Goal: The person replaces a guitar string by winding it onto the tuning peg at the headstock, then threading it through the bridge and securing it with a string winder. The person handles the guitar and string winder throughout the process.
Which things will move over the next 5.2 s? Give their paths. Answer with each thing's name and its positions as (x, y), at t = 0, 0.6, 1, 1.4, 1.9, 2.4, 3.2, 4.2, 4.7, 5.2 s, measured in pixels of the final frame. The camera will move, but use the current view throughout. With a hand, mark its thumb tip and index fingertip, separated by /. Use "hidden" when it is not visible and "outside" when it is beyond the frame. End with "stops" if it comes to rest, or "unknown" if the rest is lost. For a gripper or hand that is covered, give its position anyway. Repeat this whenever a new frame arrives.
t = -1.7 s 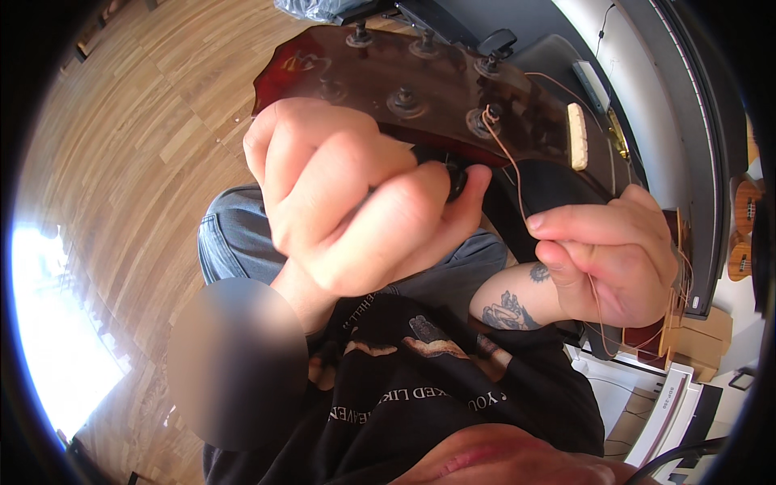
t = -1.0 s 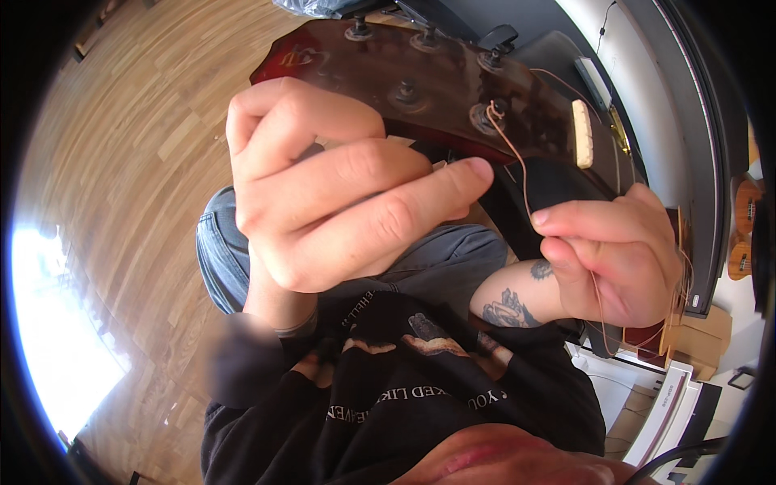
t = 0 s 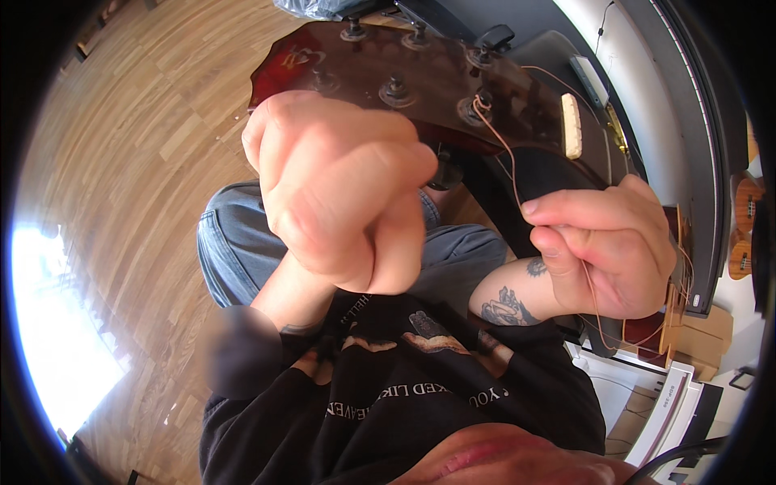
left hand: (427, 160)/(421, 155) (400, 143)/(437, 123) (433, 162)/(437, 137) (401, 137)/(418, 102) (442, 159)/(456, 127) (439, 149)/(424, 181) (423, 154)/(461, 133) (467, 167)/(457, 150) (433, 186)/(475, 177) (445, 162)/(458, 155)
right hand: (524, 235)/(567, 234) (535, 220)/(567, 232) (533, 222)/(569, 230) (531, 226)/(569, 233) (538, 224)/(574, 233) (534, 225)/(570, 234) (533, 229)/(568, 233) (530, 230)/(566, 237) (536, 228)/(571, 239) (537, 230)/(569, 239)

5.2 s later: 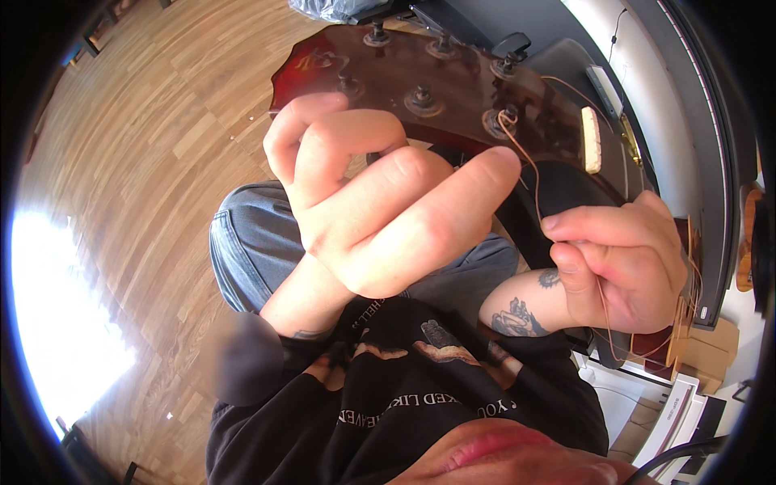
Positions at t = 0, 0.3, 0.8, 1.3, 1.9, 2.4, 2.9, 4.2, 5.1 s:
copper guitar string: (605, 309) (607, 311) (607, 313) (604, 311) (605, 317) (605, 313) (605, 312) (607, 310) (595, 338)
black tuning key: hidden hidden hidden hidden (456, 197) (457, 184) (465, 183) (468, 176) hidden
left hand: (465, 173)/(479, 167) (481, 199)/(469, 177) (432, 179)/(404, 226) (456, 175)/(496, 164) (469, 186)/(444, 206) (449, 203)/(489, 185) (436, 211)/(484, 197) (482, 194)/(424, 219) (468, 188)/(497, 178)
right hand: (553, 243)/(584, 253) (553, 243)/(586, 256) (552, 243)/(587, 253) (554, 230)/(587, 243) (549, 237)/(584, 249) (553, 235)/(587, 249) (553, 232)/(588, 245) (556, 225)/(595, 242) (512, 283)/(561, 277)

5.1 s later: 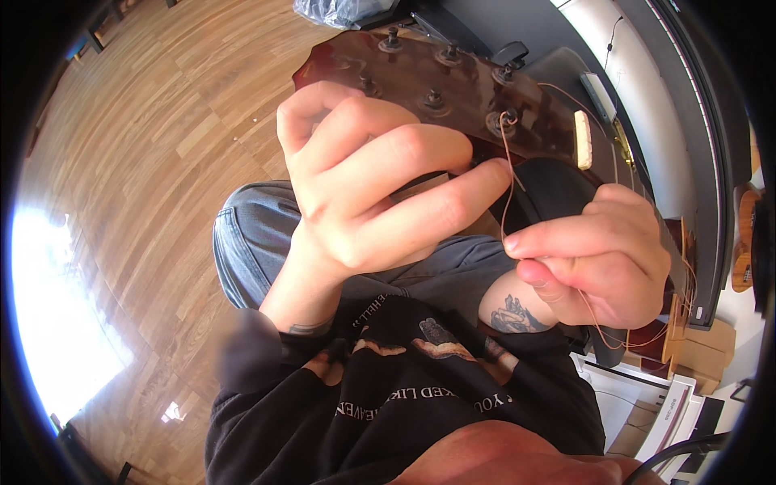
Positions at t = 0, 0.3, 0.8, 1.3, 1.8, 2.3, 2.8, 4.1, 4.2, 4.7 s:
left hand: (471, 184)/(498, 173) (463, 186)/(476, 166) (466, 172)/(469, 177) (465, 189)/(476, 175) (467, 163)/(479, 163) (443, 157)/(493, 148) (466, 157)/(473, 142) (458, 172)/(472, 169) (456, 174)/(473, 160) (449, 176)/(436, 178)
right hand: (513, 266)/(557, 261) (513, 261)/(557, 260) (519, 237)/(563, 245) (512, 249)/(553, 250) (510, 249)/(554, 249) (512, 248)/(556, 246) (516, 248)/(557, 249) (521, 265)/(567, 264) (519, 268)/(563, 265) (511, 267)/(551, 262)

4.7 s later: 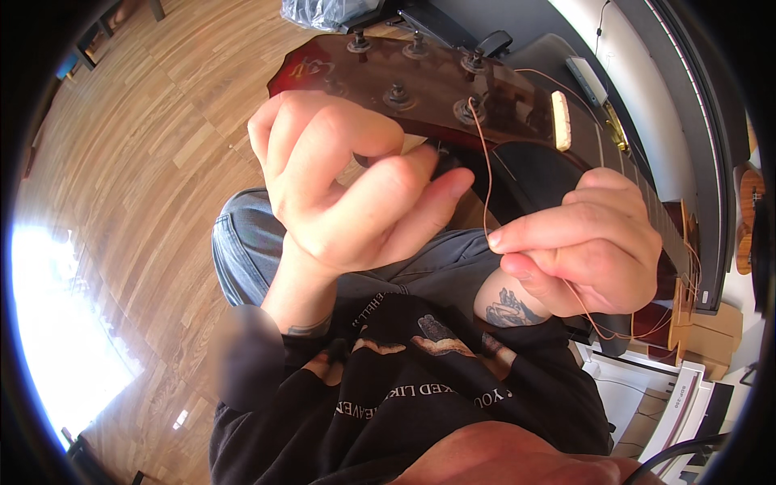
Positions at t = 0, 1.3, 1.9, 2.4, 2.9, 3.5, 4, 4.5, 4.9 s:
left hand: (425, 173)/(410, 177) (427, 170)/(433, 179) (439, 167)/(448, 166) (436, 185)/(449, 169) (435, 151)/(409, 202) (435, 158)/(441, 155) (425, 155)/(408, 185) (440, 152)/(441, 131) (463, 180)/(481, 150)

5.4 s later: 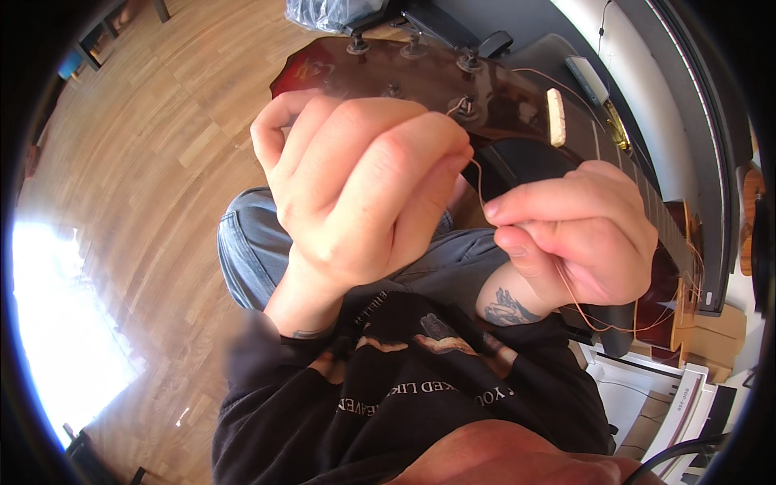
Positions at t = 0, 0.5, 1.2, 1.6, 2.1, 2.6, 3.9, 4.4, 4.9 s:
copper guitar string: (574, 298) (555, 287) (572, 284) (582, 279) (582, 335) (664, 267) stops
black smartphone: (588, 80) (588, 80) (588, 80) (588, 80) (588, 80) (594, 85) (602, 74) (582, 63) (588, 61)
left hand: (429, 138)/(440, 129) (425, 86)/(441, 72) (441, 70)/(454, 60) (448, 78)/(444, 56) (577, 168)/(612, 157) (597, 84)/(578, 39) (578, 82)/(590, 38) (563, 72)/(569, 28) (555, 57)/(579, 33)
right hand: (484, 230)/(537, 230) (488, 167)/(529, 186) (514, 150)/(541, 172) (536, 133)/(562, 150) (577, 238)/(565, 249) (371, 271)/(380, 265) (335, 251)/(344, 242) (339, 252)/(347, 243) (341, 254)/(350, 246)

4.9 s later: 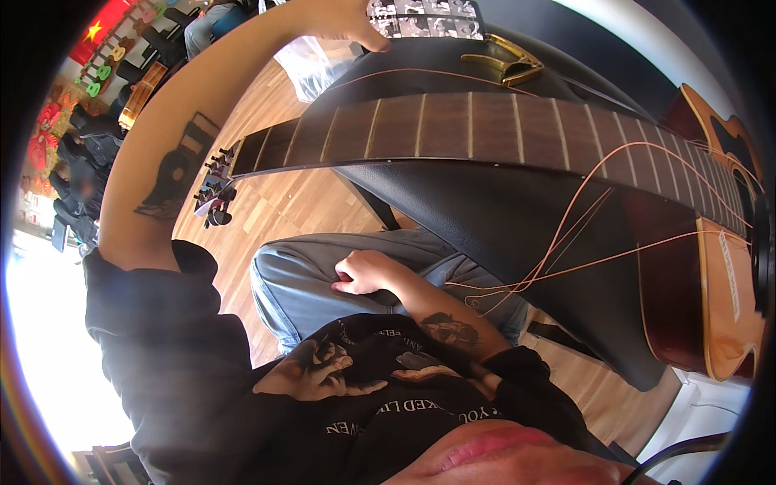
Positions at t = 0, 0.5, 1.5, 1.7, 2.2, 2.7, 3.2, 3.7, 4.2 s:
black smartphone: (424, 18) (426, 18) (432, 40) stops
gold capo: (507, 63) (507, 63) (507, 63) (507, 63) (507, 63) (519, 67) (533, 50) (334, 0) (412, 117)
left hand: (381, 47)/(406, 0) (378, 50)/outside (377, 27)/(375, 31) (345, 51)/(344, 49) (341, 181)/(352, 120) (490, 76)/(475, 58) (529, 49)/(528, 16) unknown
right hand: (337, 288)/(351, 281) (338, 288)/(352, 280) (337, 289)/(350, 281) (341, 286)/(352, 279) (325, 253)/(336, 244) (407, 315)/(448, 286) (585, 348)/(622, 312) (548, 330)/(588, 302) (470, 336)/(560, 235)

